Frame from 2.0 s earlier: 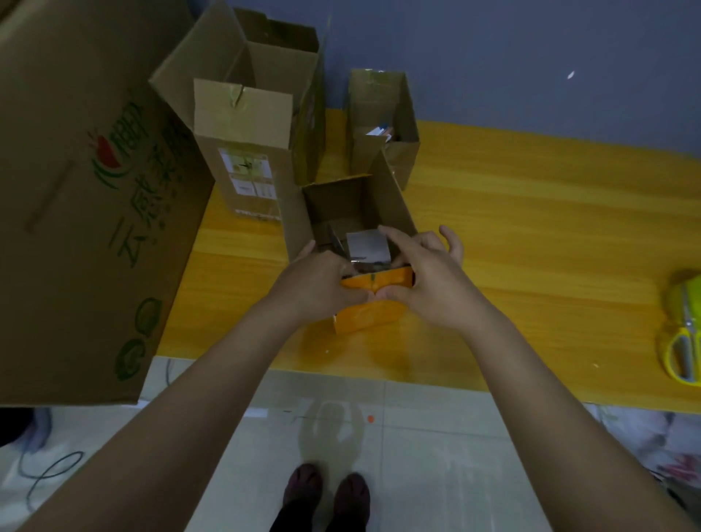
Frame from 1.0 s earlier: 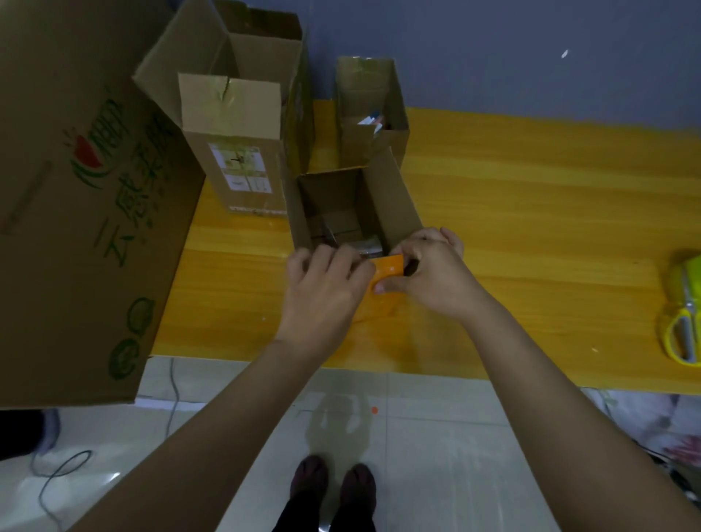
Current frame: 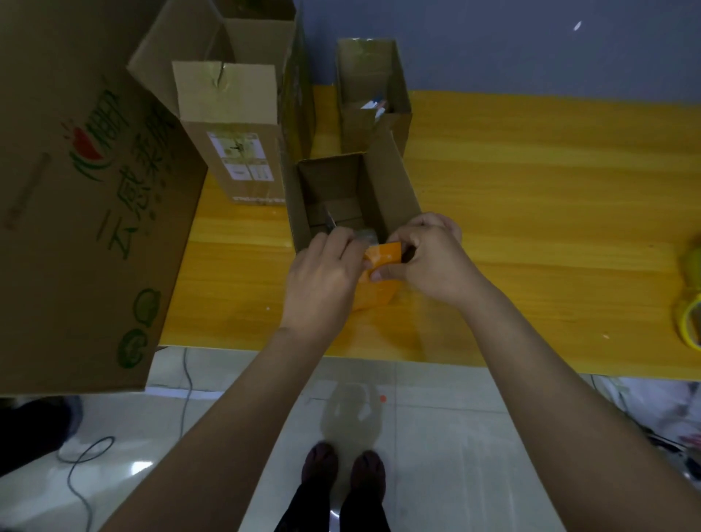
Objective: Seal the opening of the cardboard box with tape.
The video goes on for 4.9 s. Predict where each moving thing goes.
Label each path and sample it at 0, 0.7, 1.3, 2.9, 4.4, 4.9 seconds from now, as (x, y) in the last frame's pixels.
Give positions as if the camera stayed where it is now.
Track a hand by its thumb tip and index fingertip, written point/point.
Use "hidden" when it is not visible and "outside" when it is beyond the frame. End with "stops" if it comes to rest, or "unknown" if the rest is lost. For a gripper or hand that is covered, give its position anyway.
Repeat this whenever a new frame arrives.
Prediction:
orange cardboard box: (350, 219) (345, 219) (341, 223) (306, 256) stops
yellow tape roll: (694, 267) (694, 267) (694, 267) (694, 267) outside outside
yellow-handled scissors: (691, 316) (691, 316) (691, 316) (691, 316) outside outside
left hand: (360, 264)/(355, 250) (369, 259)/(360, 259) (365, 282)/(343, 284) (640, 257)/(657, 214) outside outside
right hand: (369, 273)/(384, 253) (370, 282)/(374, 254) (360, 288)/(375, 277) (697, 314)/(668, 297) outside outside

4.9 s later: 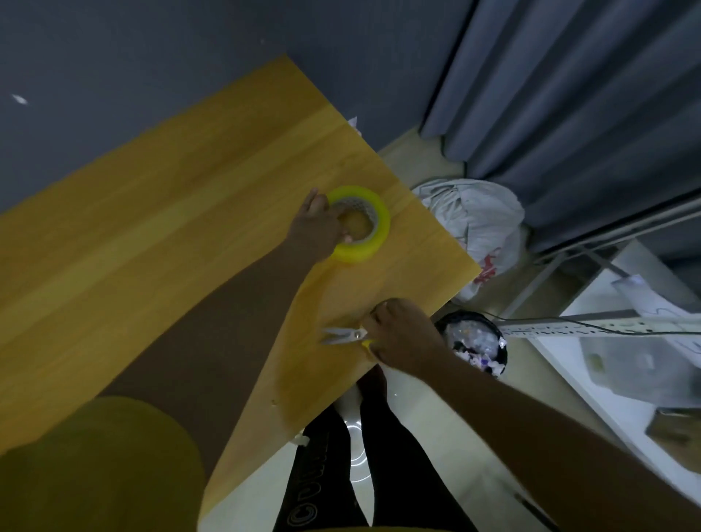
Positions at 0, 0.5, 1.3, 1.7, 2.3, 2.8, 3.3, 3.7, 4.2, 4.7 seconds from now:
yellow tape roll: (355, 223) (353, 223) (340, 211) (333, 217) (332, 206) stops
yellow-handled scissors: (359, 337) (374, 222) (331, 224) (328, 225) (323, 216) (299, 211) (303, 249) (335, 263) (349, 254) (349, 254)
strip of clear tape: hidden hidden hidden hidden hidden hidden hidden (243, 268) (125, 340) outside
left hand: (348, 238)/(345, 245) (329, 264)/(318, 238) (282, 267)/(282, 271) (243, 277)/(245, 279) (233, 272)/(234, 277) (229, 273)/(231, 276) (222, 276)/(225, 279) (214, 264)/(215, 271) (68, 365)/(75, 372) outside
right hand: (380, 353)/(384, 329) (377, 240)/(387, 230) (332, 242)/(346, 221) (329, 244)/(340, 220) (313, 227)/(321, 188) (296, 195)/(258, 173) (299, 228)/(306, 238) (333, 282)/(338, 265) (157, 286)/(161, 288) outside

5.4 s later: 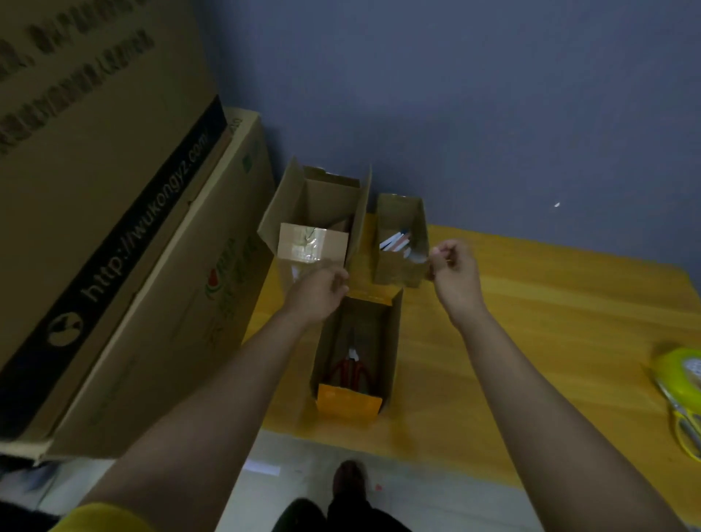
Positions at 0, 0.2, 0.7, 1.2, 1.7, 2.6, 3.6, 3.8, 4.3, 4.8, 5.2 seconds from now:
orange cardboard box: (357, 353) (357, 357) (364, 377) (366, 391) (370, 391) (376, 390) (380, 399) (381, 407) (422, 391) (410, 391) (414, 391)
strip of clear tape: (394, 263) (391, 296) (372, 316) (364, 324) (362, 315) (371, 325) (390, 334) (399, 341) (422, 319) (406, 321) (401, 332)
left hand: (346, 284)/(348, 275) (359, 302)/(362, 284) (358, 311)/(356, 302) (353, 330)/(350, 311) (354, 330)/(348, 307) (363, 319)/(366, 304) (376, 323)/(377, 326) (387, 327)/(387, 332) (387, 323)/(389, 328) (382, 320)/(379, 325) (382, 320)/(379, 323)
right hand: (435, 248)/(432, 250) (406, 269)/(408, 269) (382, 295)/(384, 296) (378, 305)/(379, 306) (374, 311)/(376, 314) (381, 320)/(385, 311) (409, 316)/(416, 293) (418, 321)/(421, 292) (448, 315)/(443, 306) (409, 322)/(409, 324) (402, 334)/(401, 335)

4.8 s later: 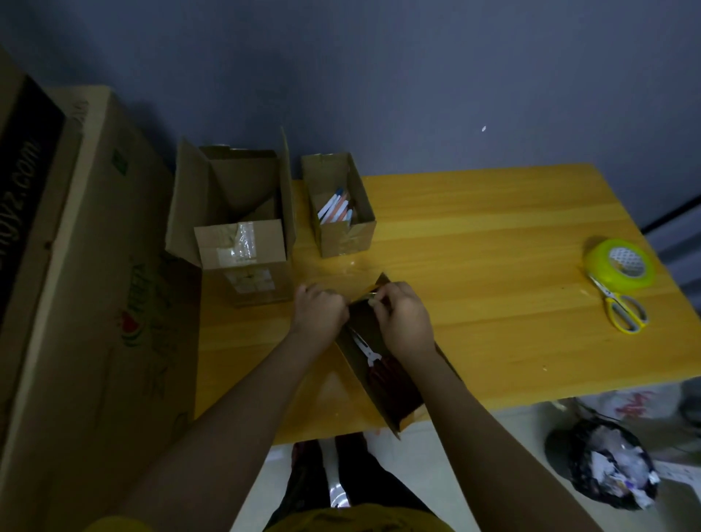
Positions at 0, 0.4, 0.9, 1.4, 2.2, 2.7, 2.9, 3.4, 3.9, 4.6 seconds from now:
orange cardboard box: (389, 360) (392, 357) (394, 354) (396, 354) (391, 356) (395, 365) (397, 362) (393, 367) (395, 370) (390, 379)
strip of clear tape: (369, 298) (367, 312) (373, 316) (371, 315) (370, 314) (364, 318) (367, 315) (358, 315) hidden hidden
left hand: (344, 303)/(342, 309) (344, 303)/(341, 306) (356, 300)/(350, 303) (348, 299)/(345, 305) (352, 296)/(349, 300) (345, 301)/(344, 303) (341, 301)/(340, 310) (358, 288)/(362, 306) (354, 302)/(345, 305) (345, 310)/(339, 315)
right hand: (373, 300)/(373, 303) (370, 318)/(368, 318) (379, 333)/(376, 340) (378, 339)/(378, 349) (399, 332)/(402, 345) (375, 295)/(353, 298) (372, 291)/(355, 287) (367, 294)/(360, 299) (366, 294)/(358, 295) (342, 311)/(351, 296)

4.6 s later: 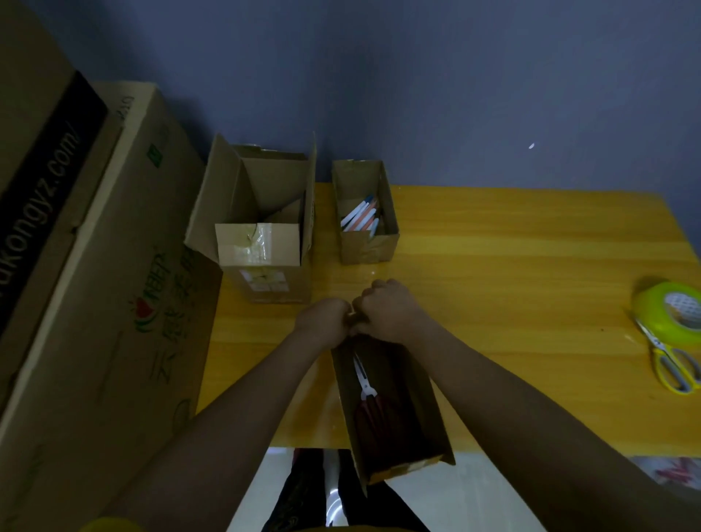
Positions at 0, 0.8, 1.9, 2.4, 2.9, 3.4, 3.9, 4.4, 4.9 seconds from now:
orange cardboard box: (390, 401) (379, 406) (372, 400) (368, 379) (361, 373) (372, 356) (362, 343) (367, 345) (374, 342)
left hand: (354, 323)/(346, 327) (364, 320)/(355, 320) (356, 314)/(352, 323) (358, 297)/(357, 301) (358, 330)/(358, 301) (348, 334)/(355, 299) (345, 373)/(348, 345) (352, 352)/(351, 306) (351, 342)/(351, 301)
right hand: (351, 324)/(363, 309) (365, 321)/(369, 315) (375, 314)/(364, 312) (368, 298)/(372, 293) (374, 331)/(380, 313) (382, 352)/(374, 330) (379, 388)/(381, 384) (385, 432)/(402, 407) (383, 429)/(383, 360)

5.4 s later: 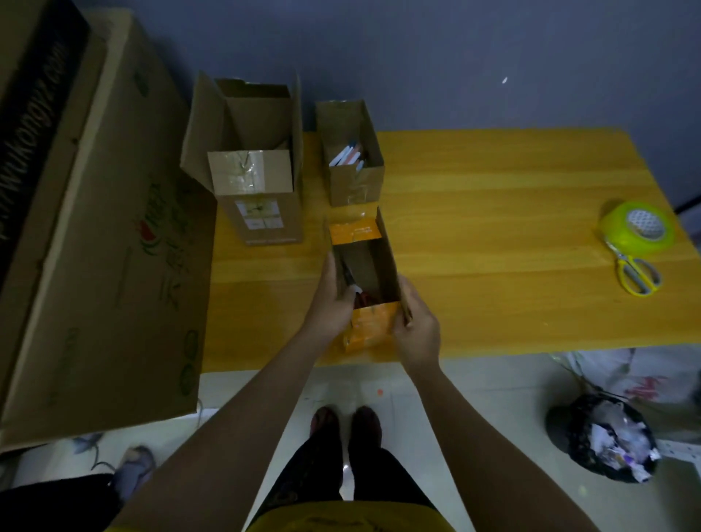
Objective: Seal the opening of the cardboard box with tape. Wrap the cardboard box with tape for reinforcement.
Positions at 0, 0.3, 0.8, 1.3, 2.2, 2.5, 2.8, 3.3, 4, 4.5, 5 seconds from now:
orange cardboard box: (365, 280) (363, 286) (360, 287) (350, 279) (354, 277) (313, 289) stops
yellow-handled scissors: (631, 268) (631, 268) (631, 268) (631, 268) (631, 268) (631, 268) (631, 268) (631, 268) (636, 279) (662, 278) (667, 281)
left hand: (356, 281)/(334, 242) (366, 283)/(355, 256) (360, 292)/(355, 262) (369, 272)/(360, 232) (348, 260)/(335, 233) (431, 251)/(433, 221) (590, 260)/(582, 237) (656, 238)/(652, 218) (639, 239)/(636, 231) (629, 240)/(633, 221) (620, 211)/(615, 208)
right hand: (398, 309)/(404, 274) (365, 335)/(372, 295) (367, 312)/(369, 280) (378, 286)/(361, 256) (385, 270)/(376, 249) (482, 261)/(469, 245) (623, 296)/(607, 284) (672, 274)/(657, 265) (640, 309)/(646, 289) (670, 275)/(665, 267) (643, 228)/(635, 208)

